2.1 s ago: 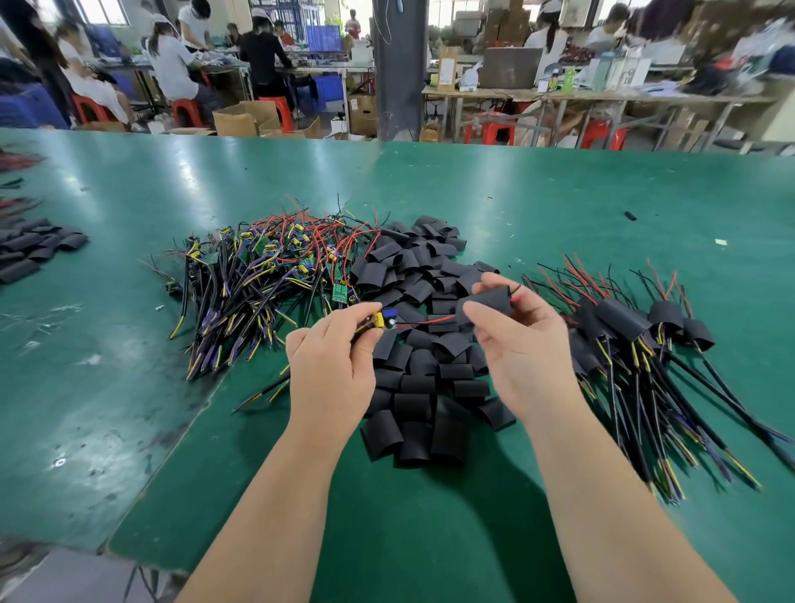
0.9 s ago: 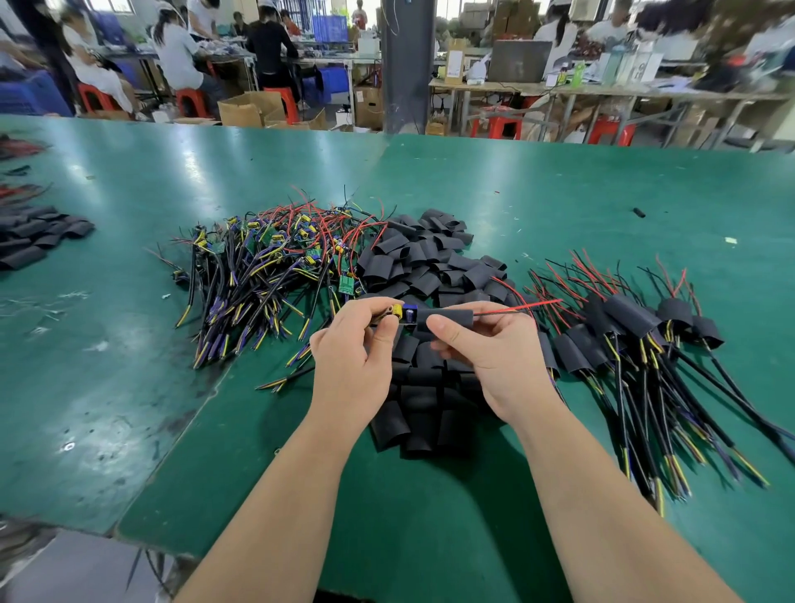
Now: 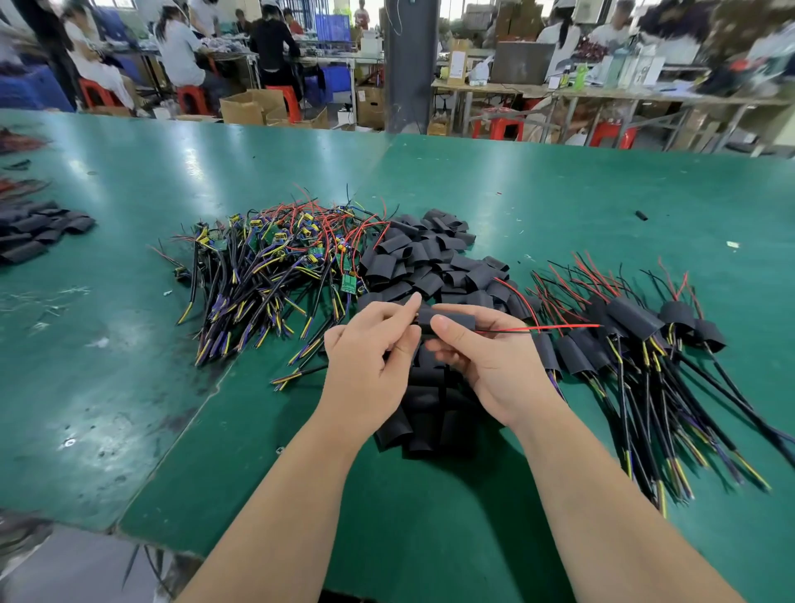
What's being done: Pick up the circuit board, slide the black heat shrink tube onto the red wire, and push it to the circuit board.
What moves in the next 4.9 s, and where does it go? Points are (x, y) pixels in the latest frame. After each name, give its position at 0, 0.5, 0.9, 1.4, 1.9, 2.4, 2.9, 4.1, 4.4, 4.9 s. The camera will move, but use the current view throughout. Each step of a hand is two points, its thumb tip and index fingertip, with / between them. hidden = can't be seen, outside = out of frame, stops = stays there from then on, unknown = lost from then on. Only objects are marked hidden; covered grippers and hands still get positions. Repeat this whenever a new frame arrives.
small circuit board with wires: (435, 320) (443, 324) (478, 292) hidden hidden hidden hidden hidden hidden hidden
black heat shrink tube: (445, 320) (444, 324) (481, 291) hidden hidden hidden hidden hidden hidden hidden
small circuit board with wires: (349, 283) (349, 283) (349, 283) (349, 283) (349, 283) (349, 283) hidden (462, 315) (430, 313) (392, 299)
left hand: (414, 324)/(422, 284) (413, 335)/(401, 315) (418, 318)/(402, 314) (343, 338)/(341, 317) (357, 329)/(334, 336) (368, 325)/(348, 330) (321, 309)/(324, 295) (443, 321)/(447, 317) (409, 321)/(414, 334) (358, 310)/(376, 315)
right hand: (436, 325)/(433, 307) (428, 337)/(437, 279) (472, 292)/(485, 301) (600, 300)/(635, 273) (520, 312)/(514, 289) (510, 311)/(499, 293) (505, 316)/(492, 301) (465, 305)/(468, 309) (453, 330)/(442, 308) (437, 347)/(452, 340)

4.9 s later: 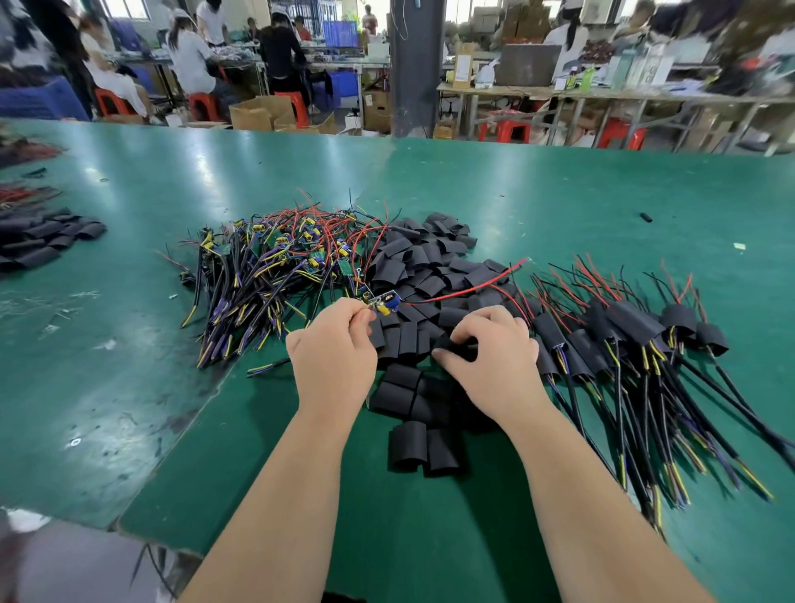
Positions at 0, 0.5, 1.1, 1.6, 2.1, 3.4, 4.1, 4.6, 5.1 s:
small circuit board with wires: (388, 302) (375, 295) (368, 290) (369, 291) (381, 300) (431, 322) (461, 315) hidden hidden
black heat shrink tube: hidden hidden hidden (420, 312) (547, 286) (471, 310) (465, 312) hidden hidden
left hand: (355, 313)/(373, 318) (340, 307)/(357, 313) (331, 304)/(342, 305) (331, 303)/(344, 305) (342, 310)/(362, 311) (406, 325)/(411, 352) (410, 322)/(400, 296) (362, 334)/(361, 307) (345, 326)/(336, 337)
right hand: (433, 350)/(449, 342) (451, 337)/(468, 314) (362, 340)/(373, 310) (413, 333)/(435, 333) (577, 274)/(530, 268) (463, 309)/(461, 295) (445, 313)/(445, 293) (614, 311)/(617, 293) (511, 321)/(501, 308)

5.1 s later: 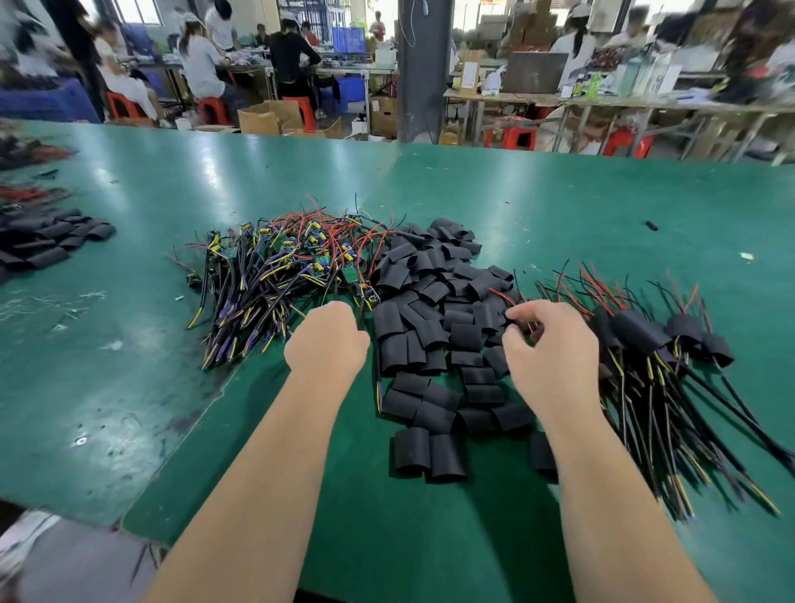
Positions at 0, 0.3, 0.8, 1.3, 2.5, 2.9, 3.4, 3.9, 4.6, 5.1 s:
small circuit board with wires: hidden (466, 270) (471, 327) (445, 338) (381, 305) (382, 305) (414, 341) (420, 341) (425, 344) (419, 365)
black heat shrink tube: hidden hidden hidden hidden hidden (409, 311) (472, 351) (502, 302) (540, 296) (461, 334)
left hand: (348, 331)/(339, 342) (391, 334)/(393, 343) (371, 348)/(372, 377) (420, 329)/(432, 343) (345, 325)/(367, 320) (345, 327)/(366, 325) (383, 328)/(403, 323) (427, 336)/(420, 362) (432, 337)/(414, 365) (448, 361)/(437, 340)
right hand: (515, 328)/(504, 315) (460, 320)/(450, 316) (472, 306)/(452, 298) (450, 335)/(451, 323) (375, 322)/(404, 317) (405, 328)/(406, 322) (473, 306)/(456, 320) (518, 291)/(506, 281) (571, 275)/(529, 269) (461, 328)/(463, 306)

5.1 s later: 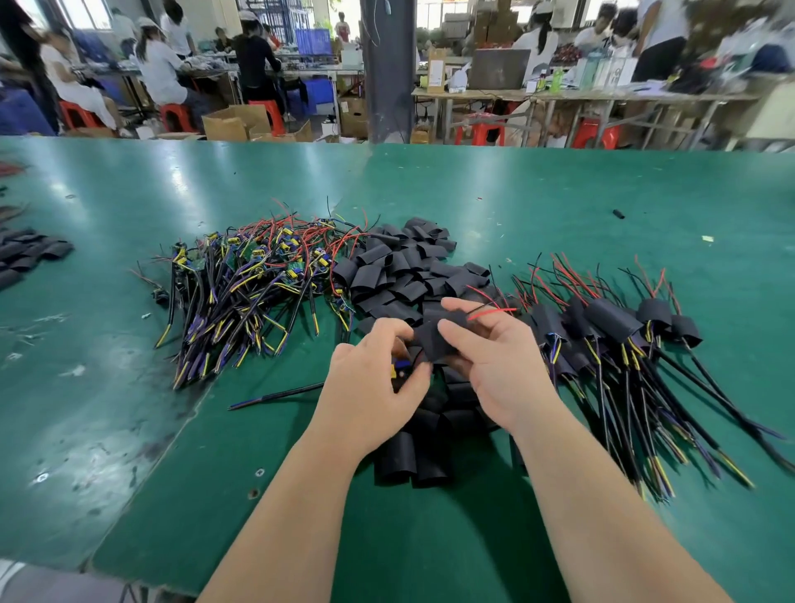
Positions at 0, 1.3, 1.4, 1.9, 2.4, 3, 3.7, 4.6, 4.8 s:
small circuit board with wires: (400, 367) (441, 330) (441, 329) (428, 332) (419, 331) (429, 328) hidden hidden hidden
black heat shrink tube: (440, 333) (479, 305) (476, 304) (451, 318) (445, 318) (432, 327) hidden hidden hidden
small circuit board with wires: hidden hidden hidden hidden hidden hidden hidden (434, 307) (427, 324)
left hand: (429, 361)/(416, 341) (404, 334)/(433, 361) (403, 334)/(433, 362) (404, 334)/(421, 369) (401, 332)/(399, 374) (405, 340)/(405, 368) (302, 320)/(301, 294) (364, 331)/(362, 327) (406, 336)/(407, 299)
right hand: (439, 327)/(440, 304) (481, 298)/(465, 284) (481, 293)/(461, 288) (449, 316)/(437, 307) (446, 305)/(445, 319) (410, 332)/(417, 291) (530, 312)/(528, 290) (453, 307)/(447, 292) (444, 316)/(447, 323)

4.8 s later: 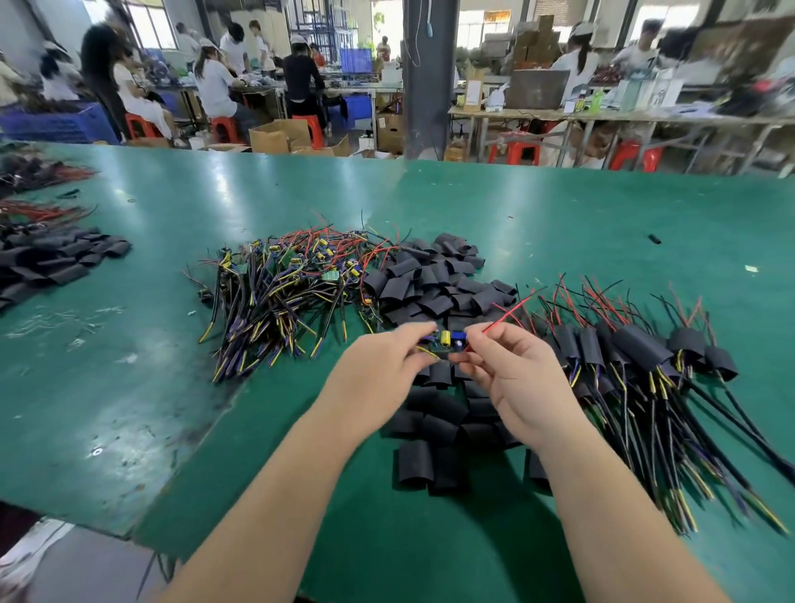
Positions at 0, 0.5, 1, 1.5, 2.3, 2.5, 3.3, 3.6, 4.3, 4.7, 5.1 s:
small circuit board with wires: (451, 338) (450, 357) (441, 358) (412, 341) (404, 340) (403, 343) (409, 353) (418, 378) stops
black heat shrink tube: hidden hidden hidden hidden hidden hidden (505, 337) (548, 317) (573, 313) (569, 319) (580, 317)
left hand: (430, 348)/(433, 313) (436, 370)/(439, 387) (428, 367)/(422, 373) (402, 353)/(395, 364) (392, 348)/(387, 362) (392, 349)/(386, 363) (401, 362)/(385, 376) (409, 384)/(389, 394) (402, 381)/(399, 386) (410, 390)/(396, 390) (406, 382)/(398, 394)
right hand: (469, 331)/(471, 339) (463, 336)/(458, 341) (459, 338)/(455, 339) (405, 286)/(397, 273) (444, 359)/(441, 348) (472, 391)/(451, 344) (523, 309)/(509, 312) (573, 306)/(552, 307) (603, 297)/(557, 296) (608, 299)/(564, 312) (619, 291)/(561, 295)

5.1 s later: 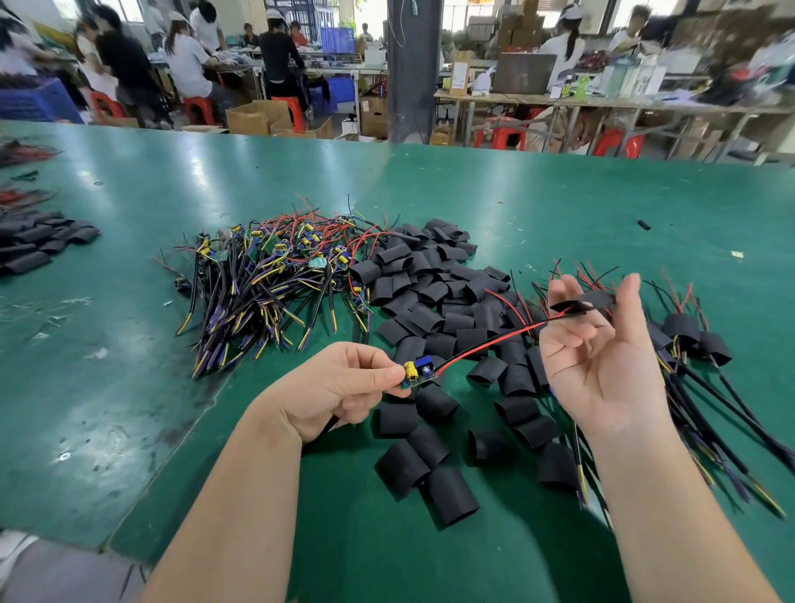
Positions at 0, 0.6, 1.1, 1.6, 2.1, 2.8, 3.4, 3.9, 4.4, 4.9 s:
small circuit board with wires: (419, 370) (417, 368) (428, 356) (428, 363) (436, 359) (447, 339) hidden hidden hidden hidden
black heat shrink tube: (584, 303) (563, 301) (469, 337) (468, 344) (439, 358) (449, 336) hidden hidden hidden hidden
small circuit board with wires: hidden hidden hidden hidden hidden hidden hidden (371, 282) (365, 254) (526, 315)
left hand: (403, 374)/(394, 386) (400, 372)/(392, 385) (414, 368)/(401, 365) (413, 382)/(400, 372) (412, 372)/(400, 374) (422, 365)/(395, 351) (361, 336)/(354, 329) (354, 313)/(360, 335) (349, 293)/(367, 288) (407, 346)/(385, 366)
right hand: (625, 276)/(564, 281) (605, 276)/(551, 276) (466, 342)/(449, 320) (465, 348)/(450, 340) (422, 368)/(420, 350) (435, 345)/(432, 320) (599, 329)/(608, 298) (507, 333)/(495, 323) (480, 357)/(464, 348) (490, 320)/(479, 316)

